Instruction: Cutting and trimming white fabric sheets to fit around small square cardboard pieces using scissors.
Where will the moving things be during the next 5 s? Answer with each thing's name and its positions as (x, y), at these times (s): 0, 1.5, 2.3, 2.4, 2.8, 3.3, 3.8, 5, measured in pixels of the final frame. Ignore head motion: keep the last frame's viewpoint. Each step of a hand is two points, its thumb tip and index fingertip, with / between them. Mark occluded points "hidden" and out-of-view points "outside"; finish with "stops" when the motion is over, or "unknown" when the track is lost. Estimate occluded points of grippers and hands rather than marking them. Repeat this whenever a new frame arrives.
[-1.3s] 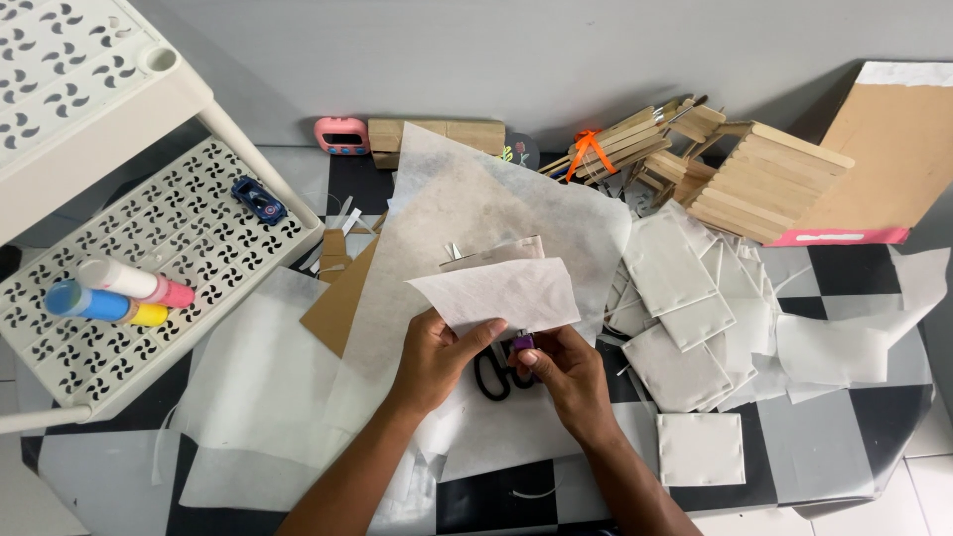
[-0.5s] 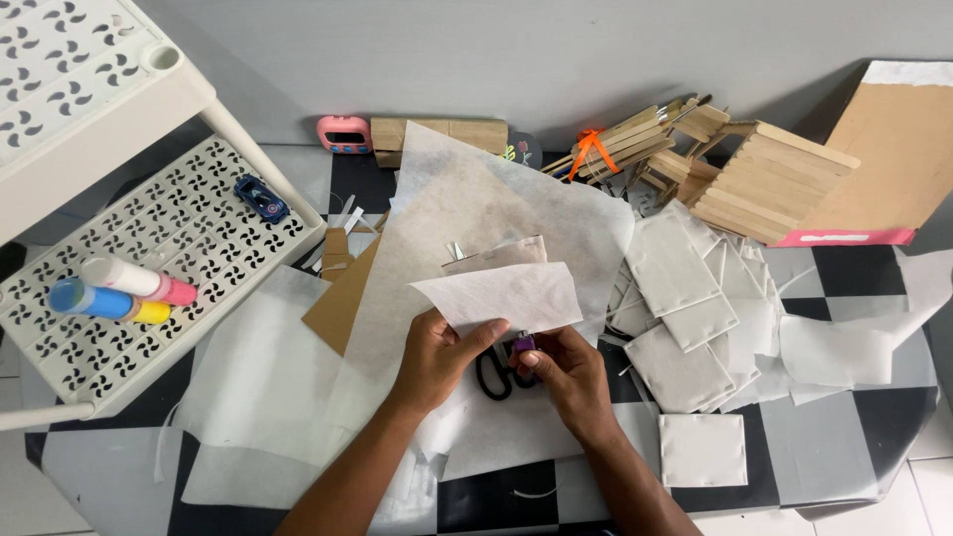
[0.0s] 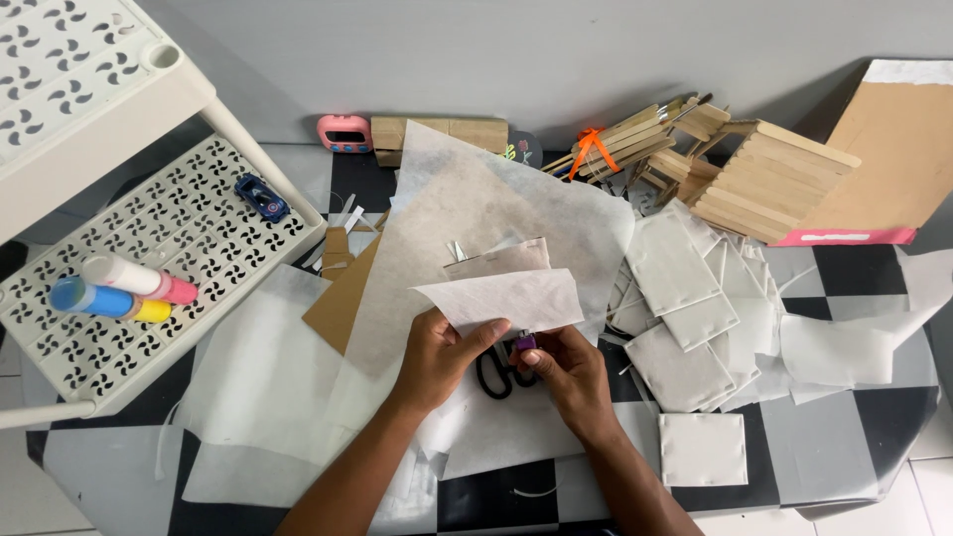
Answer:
cardboard square covered with white fabric: (500, 295) (500, 304) (504, 298) (520, 316) (535, 376) (509, 290) (500, 278) (487, 276)
small purple stapler: (524, 341) (527, 342) (605, 338) (628, 347) (602, 350) (593, 303) (581, 305) (565, 312)
left hand: (501, 325)/(490, 333) (541, 345)/(518, 353) (495, 325)/(500, 332) (513, 335)/(495, 356) (515, 389)/(495, 399) (476, 307)/(465, 300) (452, 284)/(455, 268) (507, 332)/(498, 290)
right hand: (524, 351)/(525, 336) (524, 351)/(527, 338) (568, 339)/(581, 323) (581, 324)/(603, 314) (568, 355)/(560, 320) (541, 304)/(566, 317) (538, 299)/(556, 324) (521, 307)/(535, 324)

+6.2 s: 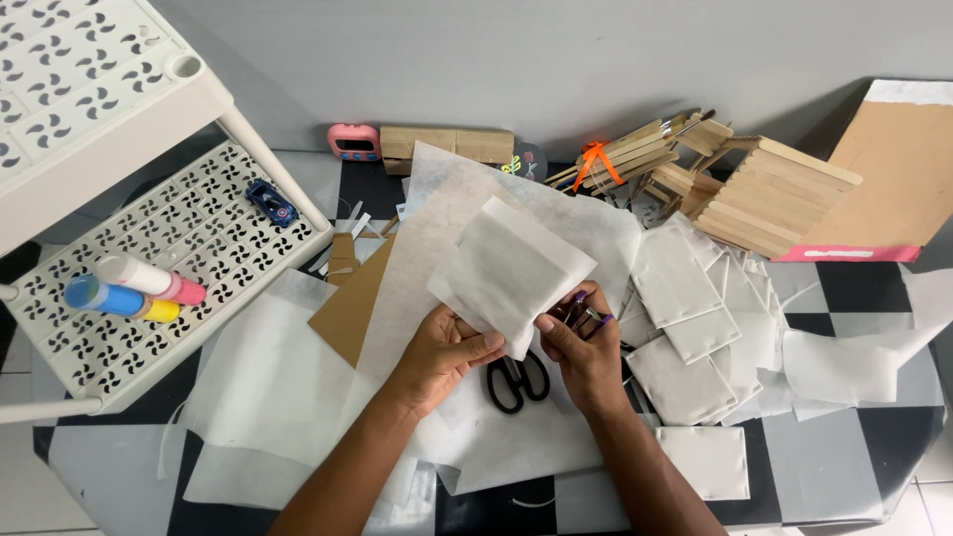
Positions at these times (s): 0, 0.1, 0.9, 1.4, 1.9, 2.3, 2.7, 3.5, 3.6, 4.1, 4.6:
cardboard square covered with white fabric: (509, 272) (507, 272) (498, 287) (502, 285) (502, 281) (497, 280) (493, 284) (489, 291) stops
small purple stapler: (582, 314) (584, 319) (571, 330) (572, 323) (578, 317) (580, 314) (578, 315) (576, 322) (577, 321) (577, 321) (564, 325)
left hand: (503, 337)/(499, 306) (506, 339)/(501, 306) (501, 334)/(492, 294) (516, 333)/(509, 290) (512, 337)/(500, 307) (511, 327)/(496, 307) stops
right hand: (538, 315)/(559, 304) (539, 316)/(561, 313) (526, 323)/(541, 322) (530, 316)/(538, 326) (525, 306)/(545, 305) (528, 314)/(548, 310) (537, 304)/(550, 318) (535, 309)/(546, 332) (536, 309)/(547, 332) (536, 309)/(545, 329) (514, 322)/(534, 336)

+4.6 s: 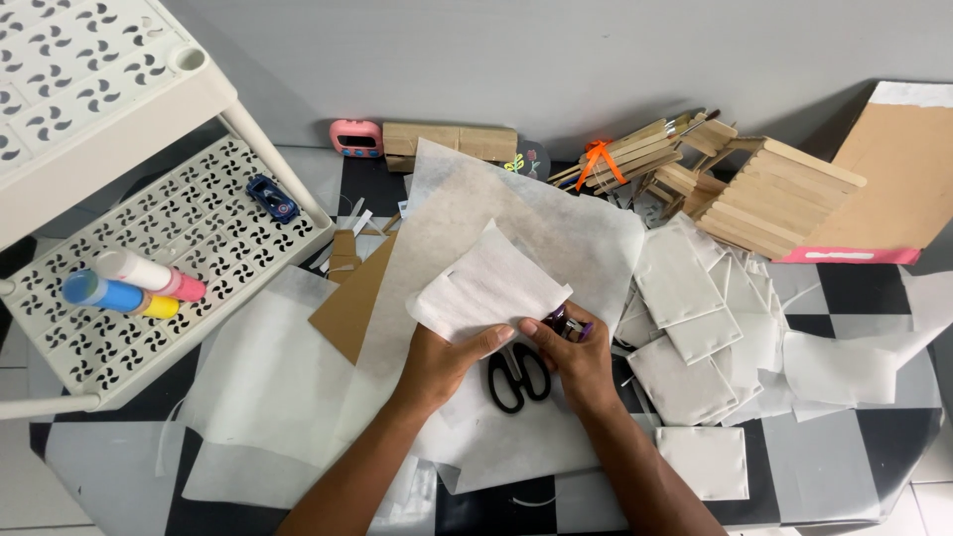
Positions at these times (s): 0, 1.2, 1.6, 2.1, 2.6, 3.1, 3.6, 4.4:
cardboard square covered with white fabric: (488, 287) (489, 289) (489, 289) (489, 290) (491, 291) (493, 291) (505, 286) (498, 266)
small purple stapler: (566, 325) (520, 339) (518, 339) (520, 342) (522, 343) (533, 342) (574, 337) (592, 307)
left hand: (518, 322)/(506, 293) (516, 330)/(508, 298) (518, 322)/(503, 292) (521, 322)/(505, 296) (519, 322)/(508, 297) (514, 321)/(509, 297) (483, 308)/(478, 291) (489, 314)/(468, 287)
right hand: (515, 321)/(536, 335) (508, 350)/(515, 309) (507, 355)/(515, 312) (506, 352)/(516, 323) (504, 352)/(514, 329) (512, 347)/(527, 333) (526, 328)/(530, 320) (554, 309)/(554, 283)

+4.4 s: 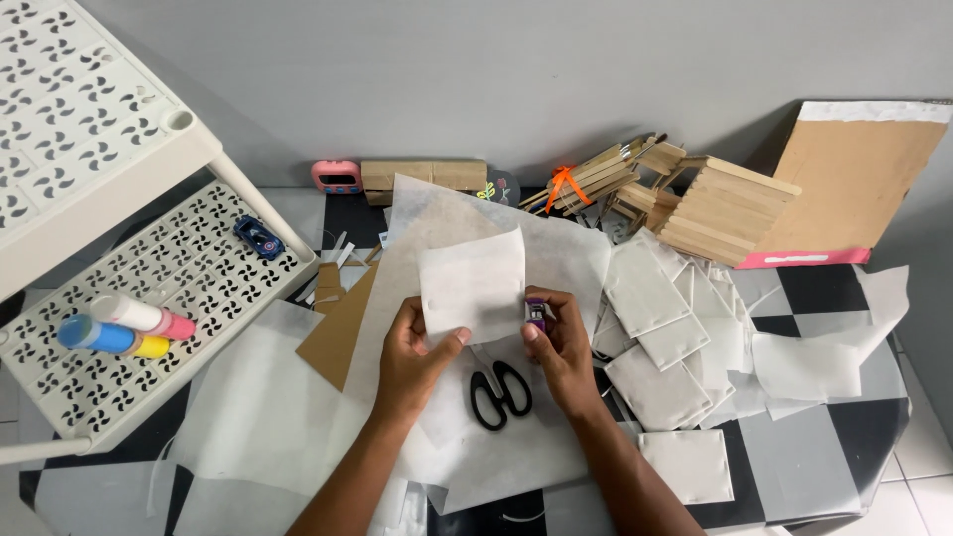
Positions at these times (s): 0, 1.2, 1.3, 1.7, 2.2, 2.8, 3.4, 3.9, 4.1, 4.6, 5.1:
cardboard square covered with white fabric: (474, 287) (466, 285) (469, 289) (480, 286) (427, 281) (436, 322) (458, 367) (469, 390) (493, 334) (481, 292) (450, 282)
small purple stapler: (536, 313) (538, 325) (541, 323) (543, 318) (493, 335) (544, 381) stops
black-handled scissors: (488, 371) (488, 371) (488, 371) (488, 371) (488, 371) (497, 389) (593, 329) (575, 298) (608, 261) (604, 227) (574, 242)
left hand: (466, 333)/(445, 308) (453, 324)/(420, 280) (460, 328)/(427, 284) (484, 337)/(482, 320) (381, 295)/(389, 289) (405, 291)/(422, 274) (461, 337)/(468, 329) (481, 362)/(490, 317) (341, 345)/(440, 289) (488, 360)/(471, 311) (495, 341)/(487, 311)
right hand: (528, 325)/(528, 301) (516, 330)/(523, 312) (520, 325)/(523, 317) (522, 318)/(527, 325) (484, 354)/(491, 318) (509, 425)/(501, 381) (583, 395)/(560, 324) (529, 343)/(541, 300) (556, 296)/(567, 261) (549, 263)/(566, 226) (553, 283)/(544, 247)

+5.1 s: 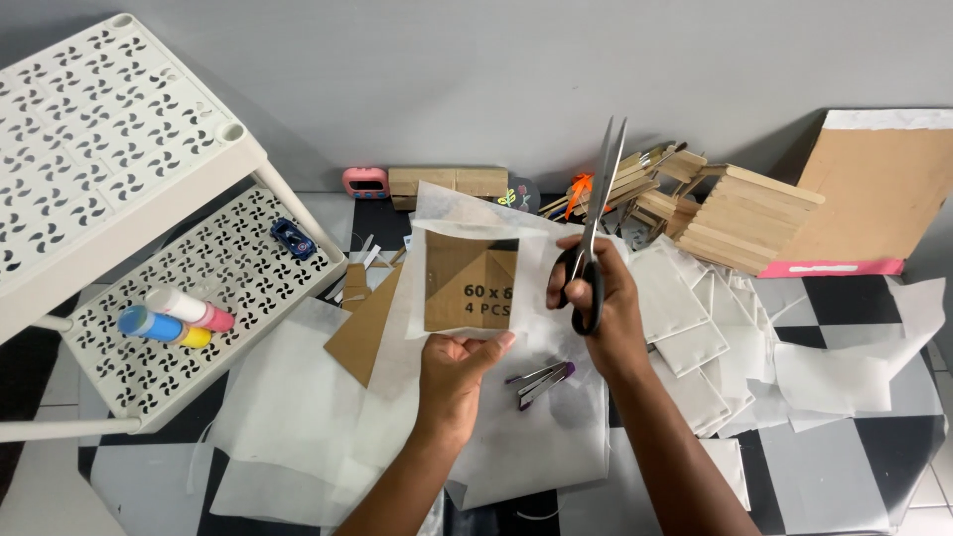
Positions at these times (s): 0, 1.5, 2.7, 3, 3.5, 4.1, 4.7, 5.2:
cardboard square covered with white fabric: (471, 281) (424, 255) (422, 258) (432, 266) (436, 277) (442, 293) (448, 302) (450, 309)
black-handled scissors: (587, 244) (514, 351) (515, 348) (518, 349) stops
left hand: (512, 339)/(505, 310) (495, 297)/(475, 274) (490, 297)/(456, 264) (496, 305)/(471, 278) (499, 315)/(467, 281) (503, 327)/(473, 291) (507, 338)/(485, 306) (511, 346)/(504, 337)
right hand: (567, 283)/(561, 249) (508, 413)/(492, 360) (502, 405)/(503, 367) (504, 404)/(503, 366) (505, 404)/(503, 365) (502, 406)/(505, 367) stops

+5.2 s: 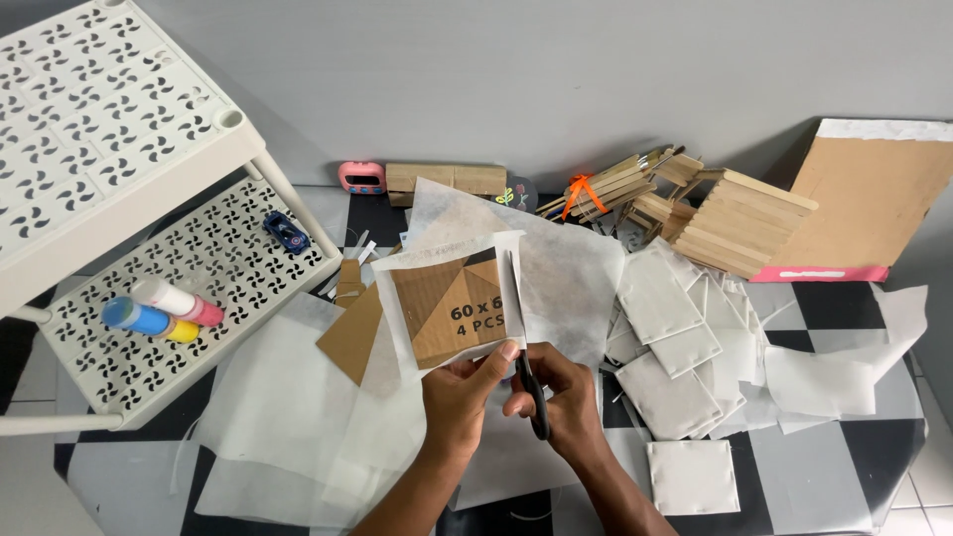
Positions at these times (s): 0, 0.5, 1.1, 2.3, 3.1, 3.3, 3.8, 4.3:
cardboard square covered with white fabric: (450, 307) (456, 314) (464, 319) (465, 363) (462, 375) (469, 381) (471, 387) (467, 389)
black-handled scissors: (524, 348) (527, 350) (532, 353) (533, 386) (530, 376) (528, 373) (525, 371) (522, 369)
left hand: (511, 346)/(503, 336) (515, 355)/(512, 354) (522, 363)/(502, 332) (489, 306)/(486, 324) (492, 303)/(490, 320) (498, 311)/(501, 324) (501, 324)/(499, 335) (497, 328)/(498, 339)
right hand: (507, 407)/(510, 367) (507, 408)/(512, 368) (513, 404)/(516, 365) (519, 438)/(515, 384) (522, 446)/(505, 379) (524, 439)/(509, 382) (520, 437)/(498, 380) (516, 431)/(500, 383)

